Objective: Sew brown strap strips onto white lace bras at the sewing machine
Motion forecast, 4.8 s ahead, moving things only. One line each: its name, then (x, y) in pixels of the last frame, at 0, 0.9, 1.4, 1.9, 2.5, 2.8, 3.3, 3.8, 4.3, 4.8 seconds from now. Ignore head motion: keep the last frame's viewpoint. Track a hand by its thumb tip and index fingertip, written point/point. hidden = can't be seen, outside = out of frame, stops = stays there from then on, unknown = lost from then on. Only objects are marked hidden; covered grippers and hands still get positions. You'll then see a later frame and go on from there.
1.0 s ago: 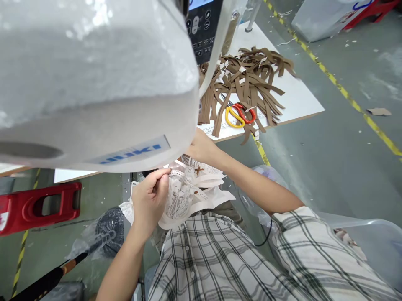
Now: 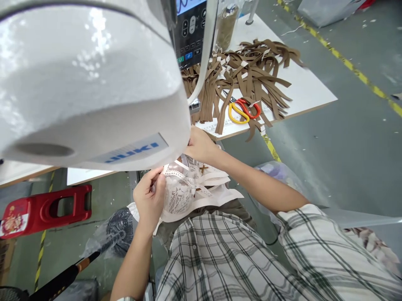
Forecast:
white lace bra: (178, 194) (177, 191) (177, 190) (179, 189) (180, 185) (181, 185) (181, 186) (185, 197) (173, 205) (165, 211)
brown strap strip: hidden hidden hidden hidden hidden hidden hidden (186, 160) (180, 214) (172, 223)
left hand: (162, 175)/(162, 169) (165, 170)/(170, 170) (165, 170)/(169, 168) (166, 170)/(169, 167) (165, 170)/(167, 165) (164, 169)/(167, 165) (163, 168)/(164, 164) (180, 187)/(173, 184) (164, 195)/(160, 210) (160, 199)/(159, 212)

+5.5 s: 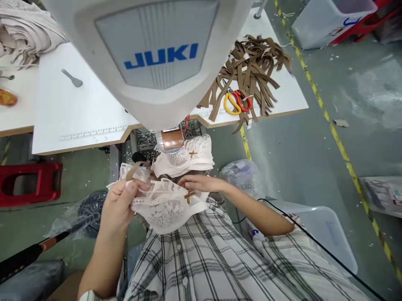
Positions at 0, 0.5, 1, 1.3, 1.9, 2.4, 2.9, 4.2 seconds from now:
white lace bra: (166, 207) (179, 192) (195, 195) (186, 194) (188, 194) (187, 191) (197, 194) (186, 196)
brown strap strip: hidden hidden hidden hidden hidden (213, 63) (214, 138) (190, 157)
left hand: (137, 183)/(147, 190) (145, 167)/(138, 155) (191, 173)/(180, 185) (177, 170)/(173, 182) (178, 170)/(173, 182) (174, 169)/(169, 181) (191, 176)/(186, 167) (192, 176)/(181, 189)
right hand: (182, 187)/(177, 185) (181, 176)/(179, 184) (203, 70)/(208, 70) (212, 58)/(209, 63) (212, 49)/(210, 54) (224, 37)/(214, 47) (210, 144)/(198, 152) (190, 166)/(188, 171)

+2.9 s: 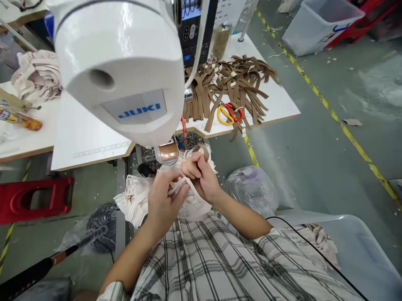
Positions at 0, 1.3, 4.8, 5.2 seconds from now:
white lace bra: (190, 201) (182, 203) (173, 174) (172, 176)
brown strap strip: (201, 150) (185, 168) hidden hidden
left hand: (185, 184)/(181, 176) (186, 185)/(179, 197) (162, 156)/(168, 152) (159, 158)/(164, 153)
right hand: (197, 156)/(190, 163) (185, 175)/(185, 181) (165, 130)/(172, 133) (165, 129)/(168, 133)

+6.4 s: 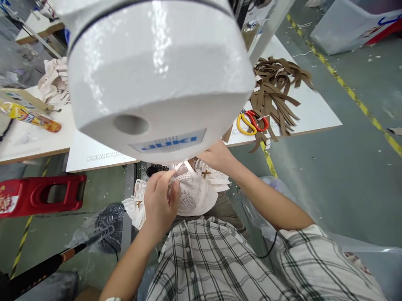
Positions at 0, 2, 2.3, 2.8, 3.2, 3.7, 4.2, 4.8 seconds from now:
white lace bra: (192, 192) (198, 189) (191, 189) (187, 188) (186, 188) (210, 203) (210, 201) (198, 210)
brown strap strip: hidden hidden hidden hidden hidden (200, 158) (191, 197) (171, 209)
left hand: (177, 182)/(177, 171) (189, 183)/(182, 166) (173, 168)/(173, 167) (166, 166)/(168, 166) (165, 166)/(166, 164) (191, 190)/(192, 187) (183, 216)/(180, 245) (155, 212)/(169, 240)

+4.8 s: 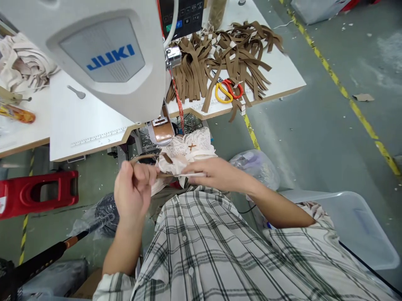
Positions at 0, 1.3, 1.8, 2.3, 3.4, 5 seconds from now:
white lace bra: (179, 171) (127, 181) stops
white lace bra: hidden (169, 158) (177, 156) (188, 153) (190, 195) (187, 172)
left hand: (128, 159)/(145, 182) (170, 174)/(170, 162) unknown
right hand: (189, 181)/(182, 178) (211, 142)/(218, 131) unknown

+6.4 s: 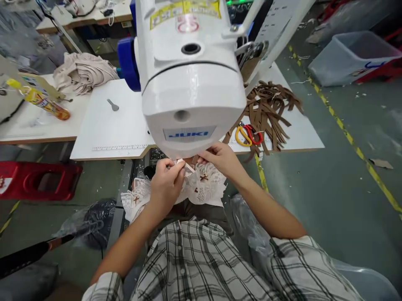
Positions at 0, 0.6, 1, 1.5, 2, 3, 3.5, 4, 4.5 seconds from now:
white lace bra: (181, 184) (176, 195) (177, 190) (178, 189) (179, 189) (179, 187) (179, 186) (179, 185) (180, 182)
left hand: (181, 169)/(182, 160) (180, 175)/(186, 169) (183, 167)/(190, 164) (183, 165)/(188, 163) (184, 166)/(189, 164) (177, 167)/(181, 164) (173, 167)/(178, 163) (177, 167)/(183, 164) (176, 164)/(181, 162)
right hand: (197, 150)/(199, 154) (189, 144)/(194, 147) (186, 144)/(191, 145) unknown

